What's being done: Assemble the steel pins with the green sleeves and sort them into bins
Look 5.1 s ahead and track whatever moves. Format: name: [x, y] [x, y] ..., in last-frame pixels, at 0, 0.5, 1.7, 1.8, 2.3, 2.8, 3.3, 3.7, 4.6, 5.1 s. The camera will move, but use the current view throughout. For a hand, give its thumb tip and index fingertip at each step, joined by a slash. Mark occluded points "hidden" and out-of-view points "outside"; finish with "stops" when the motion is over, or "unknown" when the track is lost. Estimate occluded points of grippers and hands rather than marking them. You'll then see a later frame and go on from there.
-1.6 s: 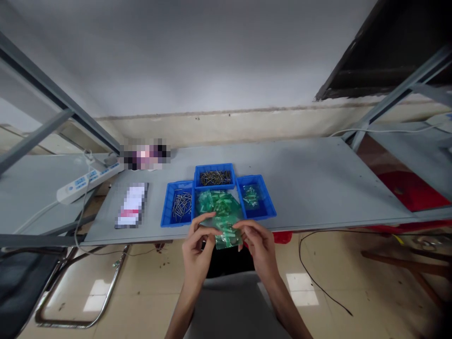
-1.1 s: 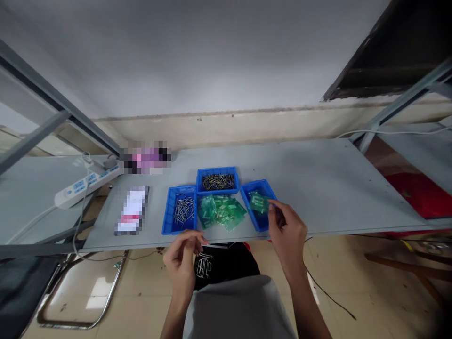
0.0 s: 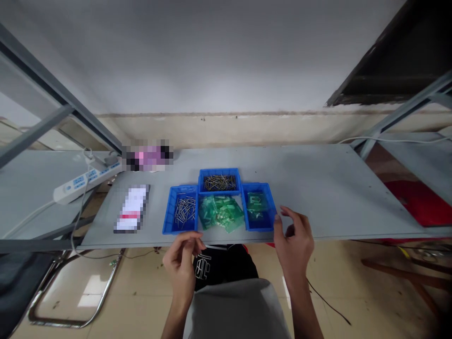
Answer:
small green bag of parts: hidden [216, 212] [234, 233] [233, 236] [235, 232] [240, 227] [259, 210] stops
left hand: [192, 238]/[200, 240] [190, 235]/[199, 237] [219, 234]/[222, 232] [216, 238]/[223, 232] [227, 234]/[222, 221] [215, 234]/[226, 238] [197, 235]/[205, 235] [199, 234]/[207, 234] [199, 230]/[206, 230] [194, 234]/[202, 234]
right hand: [281, 218]/[280, 209] [217, 210]/[219, 215] [245, 230]/[240, 231] [246, 230]/[241, 223] [242, 229]/[241, 230] [250, 232]/[247, 229] [274, 210]/[271, 205] [272, 215]/[268, 209] [262, 212]/[264, 202] [230, 203]/[227, 201]

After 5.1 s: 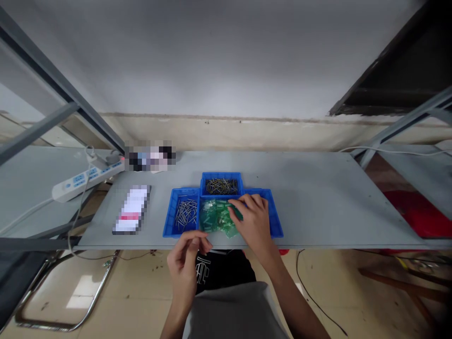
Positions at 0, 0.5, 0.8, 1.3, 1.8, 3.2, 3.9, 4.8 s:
small green bag of parts: hidden [226, 218] [228, 231] [232, 241] [236, 235] [262, 215] stops
left hand: [197, 237]/[205, 237] [208, 236]/[215, 238] [219, 232]/[218, 242] [217, 237]/[220, 238] [225, 239]/[222, 235] [220, 236]/[223, 231] [200, 235]/[207, 235] [198, 232]/[205, 232]
right hand: [233, 206]/[229, 205] [238, 210]/[235, 213] [238, 233]/[238, 237] [244, 235]/[236, 236] [242, 236]/[242, 228] [266, 222]/[267, 219] [255, 220]/[251, 216] [229, 206]/[226, 211]

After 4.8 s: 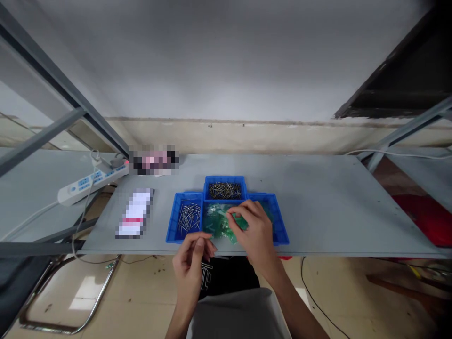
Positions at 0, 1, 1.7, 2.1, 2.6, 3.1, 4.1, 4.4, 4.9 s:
small green bag of parts: [227, 226] [234, 249] [232, 252] [243, 232] [264, 220] stops
small green bag of parts: hidden hidden hidden hidden hidden hidden [232, 248] [238, 239] [230, 238]
left hand: [203, 240]/[209, 240] [223, 247]/[226, 247] [224, 253]/[227, 260] [218, 250]/[221, 241] [209, 254]/[217, 255] [170, 263]/[180, 263] [209, 251]/[219, 261] [222, 237]/[223, 255] [218, 241]/[220, 243]
right hand: [233, 212]/[230, 218] [249, 250]/[243, 251] [250, 251]/[241, 250] [267, 243]/[261, 240] [285, 238]/[276, 230] [226, 247]/[223, 238] [247, 255]/[252, 257] [245, 247]/[242, 239] [236, 244]/[235, 245]

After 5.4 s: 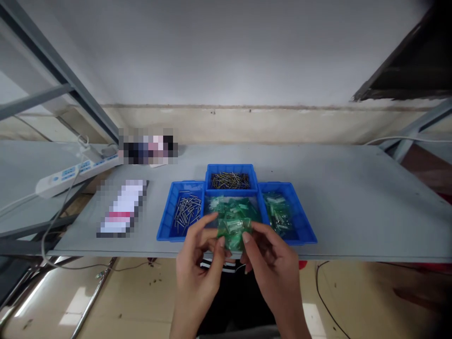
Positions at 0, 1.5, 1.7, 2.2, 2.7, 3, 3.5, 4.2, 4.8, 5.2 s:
small green bag of parts: [234, 229] [286, 214] stops
small green bag of parts: hidden [249, 229] [249, 229] [240, 225] [241, 222] [227, 226] [232, 233] [238, 243] [241, 232] [239, 245]
left hand: [223, 237]/[215, 217] [206, 246]/[214, 240] [206, 244]/[215, 242] [204, 244]/[216, 244] [216, 235]/[220, 229] [223, 236]/[228, 245] [217, 233]/[219, 249] [213, 236]/[219, 235] [224, 239]/[219, 226] [217, 236]/[220, 240]
right hand: [245, 234]/[244, 229] [307, 235]/[301, 220] [285, 236]/[279, 231] [247, 230]/[239, 223] [257, 240]/[253, 212] [249, 241]/[246, 231] [240, 234]/[237, 234] [256, 238]/[241, 233] [250, 233]/[248, 237] [257, 240]/[246, 239]

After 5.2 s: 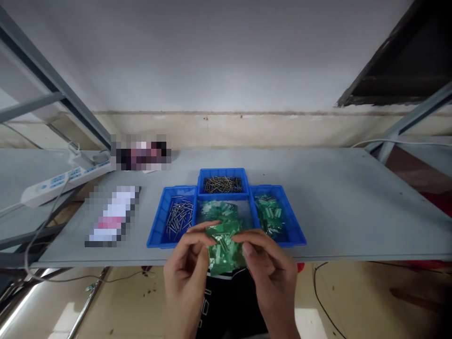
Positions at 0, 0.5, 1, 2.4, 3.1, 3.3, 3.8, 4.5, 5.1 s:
small green bag of parts: [225, 249] [272, 216] [272, 216] [272, 216] [272, 216] [272, 216] [272, 216] [272, 216] hidden
small green bag of parts: hidden [239, 231] [228, 226] [228, 235] [231, 235] [230, 240] [235, 235] [228, 246] [255, 230]
left hand: [206, 241]/[209, 245] [201, 240]/[211, 236] [190, 243]/[203, 241] [213, 236]/[211, 248] [213, 235]/[214, 245] [212, 235]/[213, 237] [220, 239]/[217, 221] [214, 240]/[216, 264] [220, 244]/[219, 221]
right hand: [244, 243]/[233, 243] [312, 230]/[301, 223] [234, 248]/[223, 239] [245, 238]/[244, 228] [244, 234]/[239, 238] [254, 237]/[242, 236] [249, 242]/[252, 215] [241, 239]/[239, 242] [280, 238]/[276, 233]

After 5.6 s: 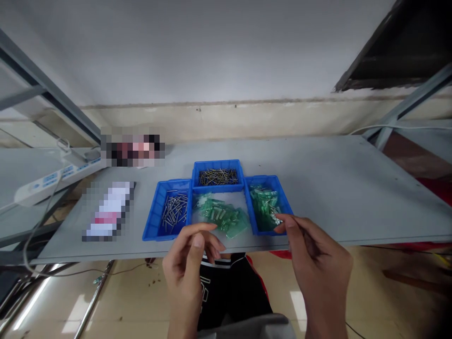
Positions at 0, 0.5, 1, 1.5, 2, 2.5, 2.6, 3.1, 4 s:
small green bag of parts: hidden [205, 212] [202, 203] [202, 202] [202, 202] [215, 218] [221, 223] stops
left hand: [199, 233]/[211, 229] [170, 243]/[189, 244] [171, 240]/[190, 245] [173, 241]/[192, 246] [174, 242]/[194, 246] [204, 232]/[215, 263] [208, 230]/[217, 255] [207, 228]/[211, 231] [211, 229]/[198, 211]
right hand: [286, 222]/[278, 218] [206, 214]/[197, 201] [205, 209]/[200, 212] [202, 208]/[199, 213] [202, 207]/[200, 213] [225, 220]/[223, 221] [230, 229]/[229, 232] [235, 224]/[235, 228] [233, 229]/[229, 228]

